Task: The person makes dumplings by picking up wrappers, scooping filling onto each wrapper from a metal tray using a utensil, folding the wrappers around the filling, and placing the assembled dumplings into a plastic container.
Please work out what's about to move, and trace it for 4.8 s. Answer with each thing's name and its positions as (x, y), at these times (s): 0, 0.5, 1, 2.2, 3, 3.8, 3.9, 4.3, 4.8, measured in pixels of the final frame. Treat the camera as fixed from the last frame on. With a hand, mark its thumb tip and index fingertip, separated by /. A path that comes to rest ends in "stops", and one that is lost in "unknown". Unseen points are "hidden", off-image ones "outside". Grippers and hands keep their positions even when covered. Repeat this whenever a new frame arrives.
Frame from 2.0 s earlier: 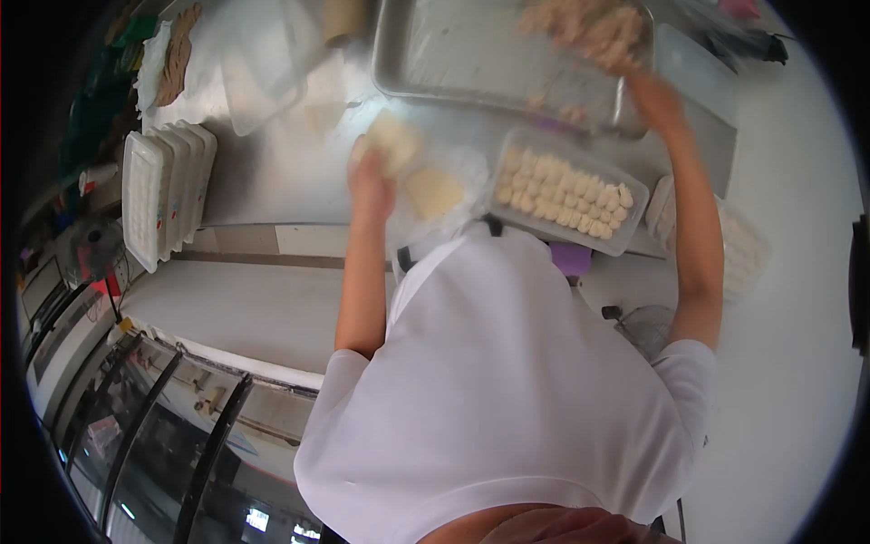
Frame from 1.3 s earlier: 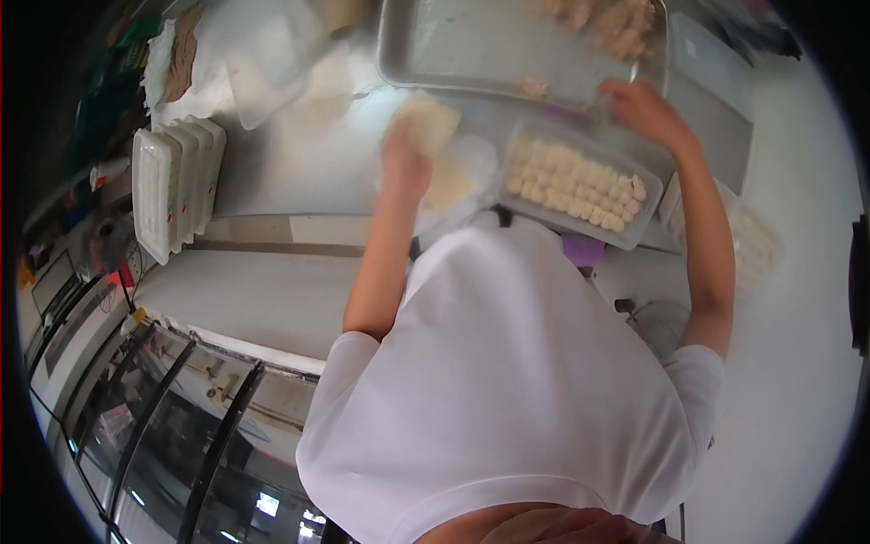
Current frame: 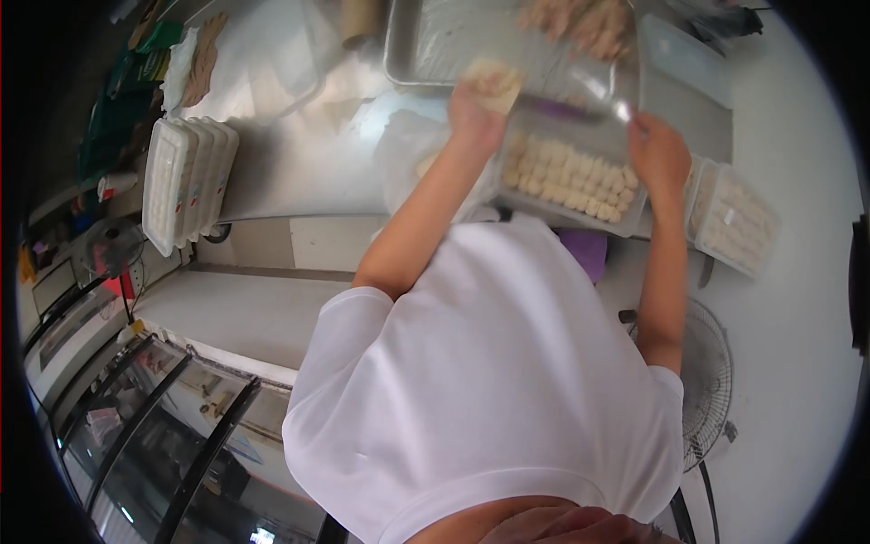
metal spreading utensil: (620, 109) (612, 99) (577, 108) (650, 177) (678, 250) (636, 171) (634, 160) (636, 104) (617, 69)
yellow dumpling wrapper: (492, 86) (488, 58) (525, 61) (528, 93) (621, 174) hidden hidden hidden hidden
left hand: (475, 75)/(485, 69) (469, 49)/(482, 35) (519, 61)/(533, 48) (530, 63)/(527, 98) (624, 183)/(626, 168) (463, 178)/(456, 171) (457, 174)/(450, 171) (393, 129)/(397, 123) (398, 143)/(401, 137)
right hand: (633, 125)/(628, 109) (626, 120)/(624, 111) (597, 125)/(595, 108) (648, 192)/(653, 182) (673, 266)/(681, 257) (638, 193)/(643, 176) (640, 180)/(642, 165) (638, 130)/(635, 108) (636, 85)/(627, 77)

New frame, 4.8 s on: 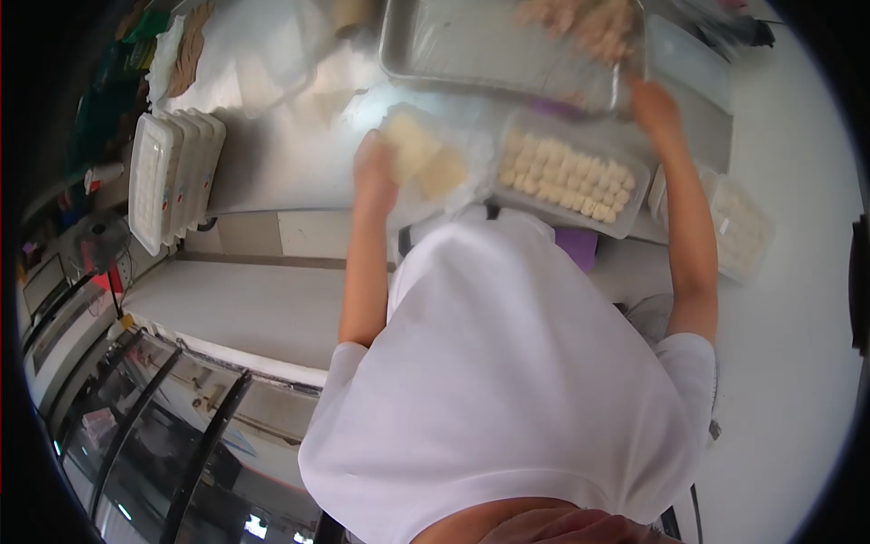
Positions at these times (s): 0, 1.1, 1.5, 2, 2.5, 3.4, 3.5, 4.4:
metal spreading utensil: (623, 71) (537, 75) (509, 91) (492, 100) (528, 77) (511, 105) (512, 106) (665, 209)
yellow dumpling wrapper: (406, 144) (425, 123) (455, 68) (441, 80) (412, 93) (442, 99) (457, 95) (578, 151)
left hand: (393, 140)/(396, 134) (404, 114)/(417, 102) (424, 60)/(451, 42) (414, 68)/(430, 55) (388, 81)/(402, 68) (470, 114)/(472, 71) (482, 111)/(476, 85) (590, 161)/(586, 157)
right hand: (641, 89)/(632, 80) (568, 72)/(553, 69) (547, 119)/(524, 97) (540, 131)/(520, 109) (555, 70)/(543, 67) (555, 136)/(526, 112) (563, 134)/(534, 113) (662, 231)/(668, 218)

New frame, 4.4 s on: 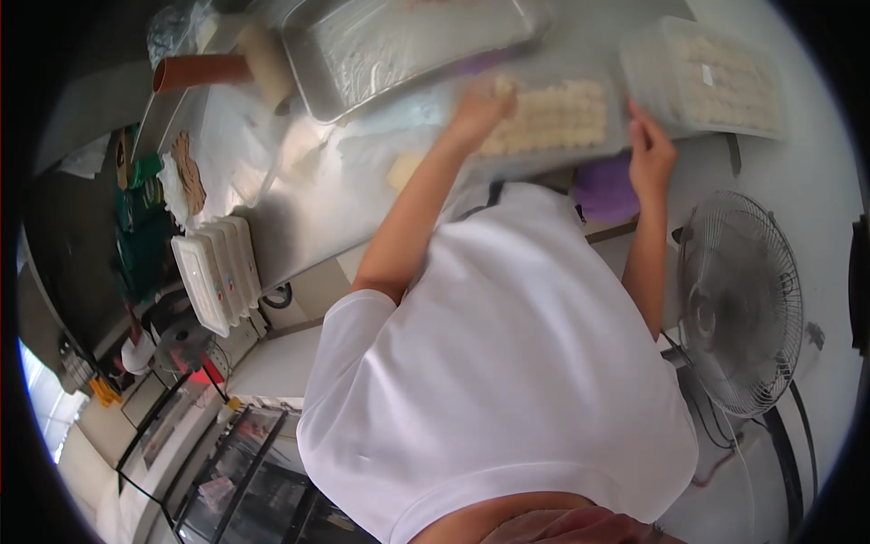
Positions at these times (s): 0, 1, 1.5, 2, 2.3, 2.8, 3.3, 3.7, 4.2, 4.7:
metal spreading utensil: (624, 92) (598, 81) (510, 76) (509, 27) outside (444, 22) (421, 70) (388, 106) (365, 132) (401, 147)
yellow dumpling wrapper: hidden hidden hidden hidden (399, 172) (371, 161) (414, 116) (393, 155) (382, 175) (333, 195)
left hand: (518, 92)/(518, 91) (412, 176)/(405, 170) (430, 171)/(421, 163) (423, 165)/(419, 164) (388, 163)/(393, 165) (361, 150)/(366, 153) (399, 104)/(403, 108) (383, 144)/(388, 144) (371, 169)/(372, 169) (311, 212)/(317, 201)
right hand: (635, 117)/(634, 100) (615, 105)/(610, 87) (539, 93)/(527, 74) (527, 41)/(513, 30) outside (464, 23)/(454, 18) (412, 99)/(410, 76) (384, 138)/(380, 112) (373, 168)/(367, 140) (406, 158)/(401, 141)

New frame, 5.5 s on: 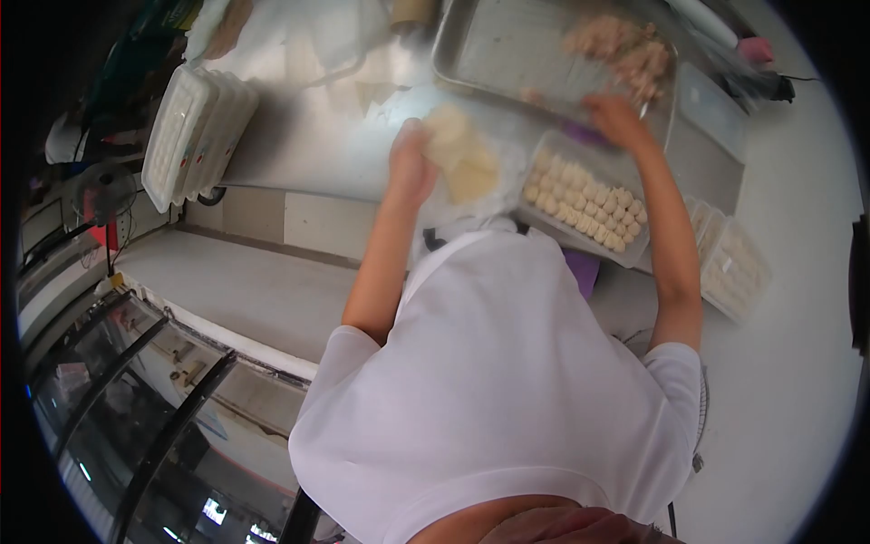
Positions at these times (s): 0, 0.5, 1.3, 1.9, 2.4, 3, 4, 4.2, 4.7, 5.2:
metal spreading utensil: (571, 106) (547, 115) (625, 128) (596, 138) (615, 175) (681, 257) (678, 261) (670, 245) (654, 203) (657, 94)
yellow dumpling wrapper: (446, 136) (511, 92) (518, 94) (559, 114) (560, 138) (585, 145) hidden hidden hidden hidden
left hand: (430, 127)/(430, 127) (475, 74)/(500, 64) (483, 73)/(512, 65) (539, 104)/(559, 91) (559, 141)/(556, 125) (589, 107)/(588, 143) (574, 175)/(581, 167) (476, 179)/(477, 170) (480, 157)/(478, 149) (493, 119)/(509, 107)
right hand: (595, 103)/(585, 98) (574, 130)/(565, 115) (637, 139)/(639, 127) (613, 169)/(616, 150) (646, 203)/(649, 184) (679, 272)/(687, 259) (674, 278)/(678, 266) (672, 260)/(676, 247) (659, 218)/(663, 200) (664, 121)/(660, 99)

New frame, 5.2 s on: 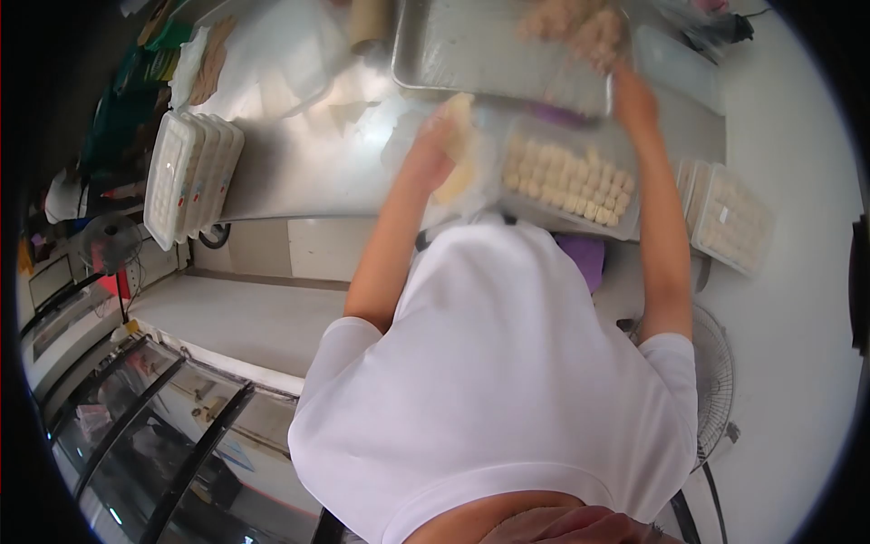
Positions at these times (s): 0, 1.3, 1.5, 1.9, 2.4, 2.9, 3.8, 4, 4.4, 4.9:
metal spreading utensil: (610, 57) (515, 109) (522, 113) (521, 132) (676, 150) (672, 217) (674, 217) (672, 220) (666, 228) (666, 229)
yellow dumpling wrapper: (455, 125) (479, 85) (480, 93) (469, 117) (512, 110) (577, 148) (583, 165) (585, 167) (590, 170) hidden
left hand: (451, 111)/(465, 98) (451, 72)/(473, 62) (453, 78)/(474, 70) (479, 138)/(477, 93) (524, 102)/(547, 106) (594, 155)/(580, 162) (592, 170)/(592, 154) (593, 171)/(596, 155) (597, 174)/(598, 159) (583, 163)/(599, 153)
right hand: (624, 82)/(615, 61) (542, 133)/(527, 116) (558, 140)/(543, 123) (564, 153)/(549, 136) (684, 171)/(680, 151) (673, 239)/(674, 228) (677, 238)/(679, 225) (673, 242)/(675, 229) (667, 249)/(668, 235) (666, 250)/(670, 236)

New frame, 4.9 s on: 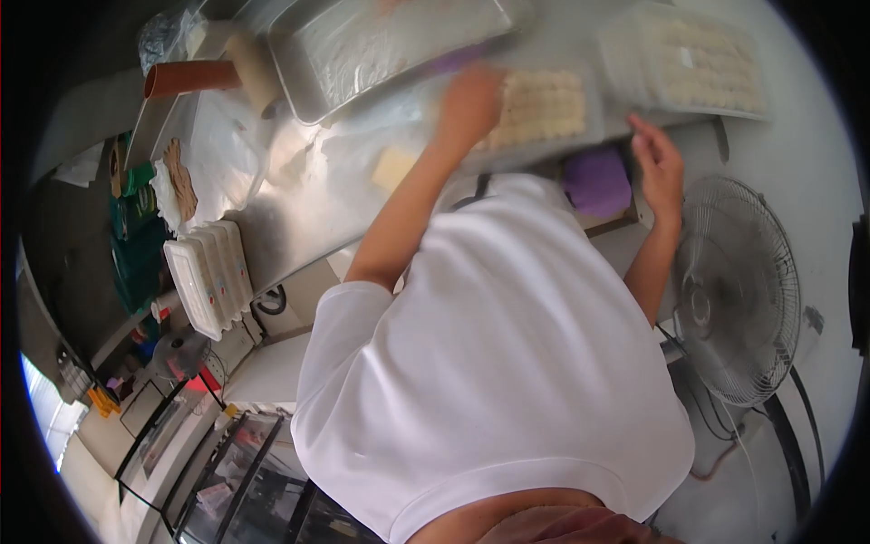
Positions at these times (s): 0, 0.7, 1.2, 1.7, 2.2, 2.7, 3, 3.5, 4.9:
metal spreading utensil: (621, 109) (528, 89) (513, 89) (496, 91) (492, 84) outside outside (469, 22) (416, 84)
yellow dumpling wrapper: hidden hidden hidden hidden (383, 166) (364, 152) (351, 154) (339, 138) (397, 99)
left hand: (495, 91)/(504, 71) (411, 166)/(400, 162) (411, 157)/(404, 157) (409, 158)/(402, 157) (366, 162)/(370, 162) (356, 140)/(350, 135) (337, 163)/(331, 152) (316, 144)/(326, 125) (408, 96)/(394, 82)
right hand: (634, 132)/(632, 113) (549, 107)/(545, 94) (537, 109)/(533, 95) (520, 107)/(513, 95) (512, 95)/(504, 88) outside outside (479, 4)/(467, 5) (476, 74)/(440, 70)

